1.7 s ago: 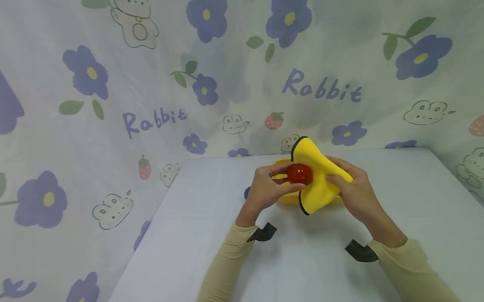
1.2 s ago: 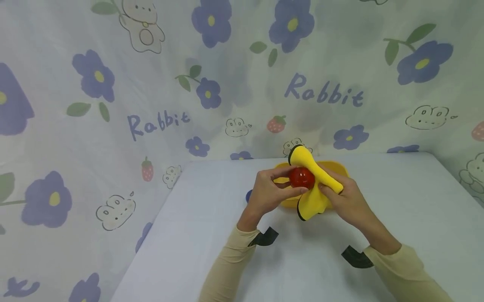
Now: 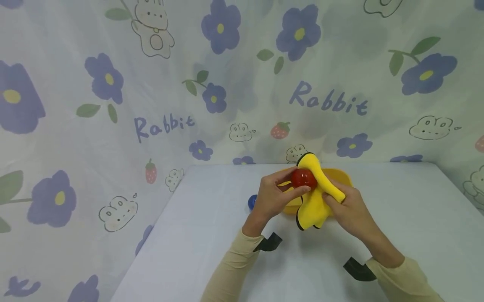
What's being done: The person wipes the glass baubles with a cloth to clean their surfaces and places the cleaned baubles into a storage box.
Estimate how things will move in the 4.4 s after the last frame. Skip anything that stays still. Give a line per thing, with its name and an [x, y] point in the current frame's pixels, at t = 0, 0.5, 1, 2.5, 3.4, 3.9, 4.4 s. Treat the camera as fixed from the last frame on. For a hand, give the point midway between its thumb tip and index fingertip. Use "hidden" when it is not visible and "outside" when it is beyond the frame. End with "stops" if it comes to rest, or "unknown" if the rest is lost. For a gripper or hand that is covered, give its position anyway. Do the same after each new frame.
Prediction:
red glass bauble: [303, 180] [300, 182] [305, 189] [307, 182] [301, 182] [304, 190] [311, 195]
yellow cloth with black trim: [318, 190] [317, 185] [316, 183] [314, 198] [318, 196] [316, 185] [320, 187]
left hand: [299, 180] [298, 181] [305, 191] [302, 182] [301, 185] [306, 190] [310, 198]

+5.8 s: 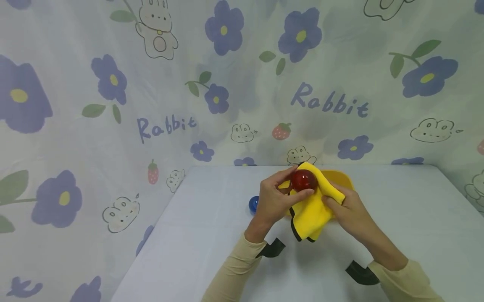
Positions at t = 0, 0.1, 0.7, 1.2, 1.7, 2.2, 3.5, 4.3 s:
red glass bauble: [303, 181] [304, 183] [302, 185] [307, 192] [313, 198] [311, 189] [301, 183] [310, 194]
yellow cloth with black trim: [315, 201] [316, 201] [320, 197] [321, 188] [323, 187] [322, 201] [322, 197] [323, 188]
left hand: [299, 180] [299, 180] [302, 185] [308, 195] [311, 199] [306, 190] [299, 182] [308, 197]

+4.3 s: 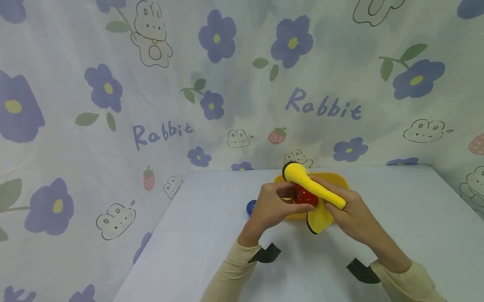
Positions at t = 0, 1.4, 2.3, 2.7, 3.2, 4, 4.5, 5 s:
red glass bauble: [305, 196] [302, 186] [297, 186] [299, 192] [304, 197] [304, 193] [301, 185] [298, 184]
yellow cloth with black trim: [318, 190] [312, 204] [315, 199] [314, 191] [314, 189] [316, 203] [313, 203] [317, 201]
left hand: [303, 199] [298, 185] [294, 187] [299, 194] [303, 199] [301, 194] [298, 183] [295, 183]

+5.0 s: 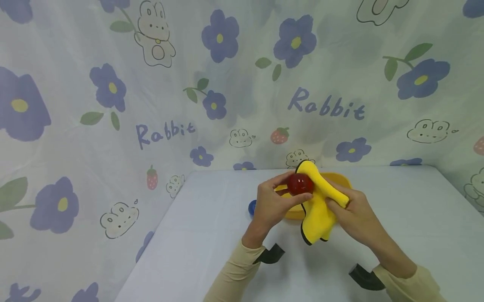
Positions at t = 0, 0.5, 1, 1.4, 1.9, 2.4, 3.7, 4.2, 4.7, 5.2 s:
red glass bauble: [300, 185] [303, 190] [309, 197] [310, 195] [308, 190] [304, 185] [311, 197] [309, 191] [302, 184] [300, 184]
yellow cloth with black trim: [320, 201] [320, 195] [320, 189] [319, 203] [318, 203] [319, 203] [319, 188] [320, 202] [317, 202] [321, 199]
left hand: [297, 183] [302, 192] [308, 198] [306, 198] [306, 191] [303, 183] [309, 199] [306, 192] [301, 183] [297, 183]

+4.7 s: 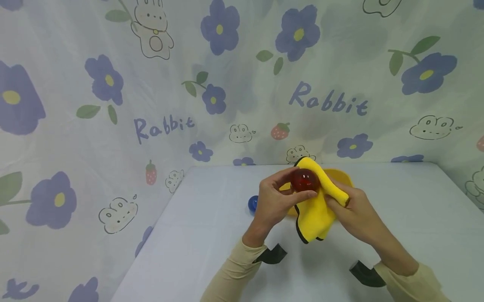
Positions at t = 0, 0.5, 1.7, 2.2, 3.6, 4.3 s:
red glass bauble: [304, 181] [301, 182] [311, 190] [304, 182] [306, 189] [310, 191]
yellow cloth with black trim: [319, 200] [323, 197] [323, 199] [317, 201] [323, 190] [324, 199]
left hand: [303, 180] [298, 180] [308, 190] [302, 181] [304, 190] [306, 193]

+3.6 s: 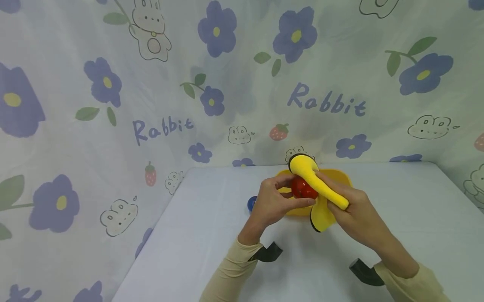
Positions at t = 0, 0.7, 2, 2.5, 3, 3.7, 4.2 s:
yellow cloth with black trim: [321, 190] [322, 198] [318, 202] [319, 198] [315, 202] [314, 204] [318, 197]
left hand: [302, 190] [304, 192] [296, 185] [300, 191] [299, 189] [293, 182] [300, 190]

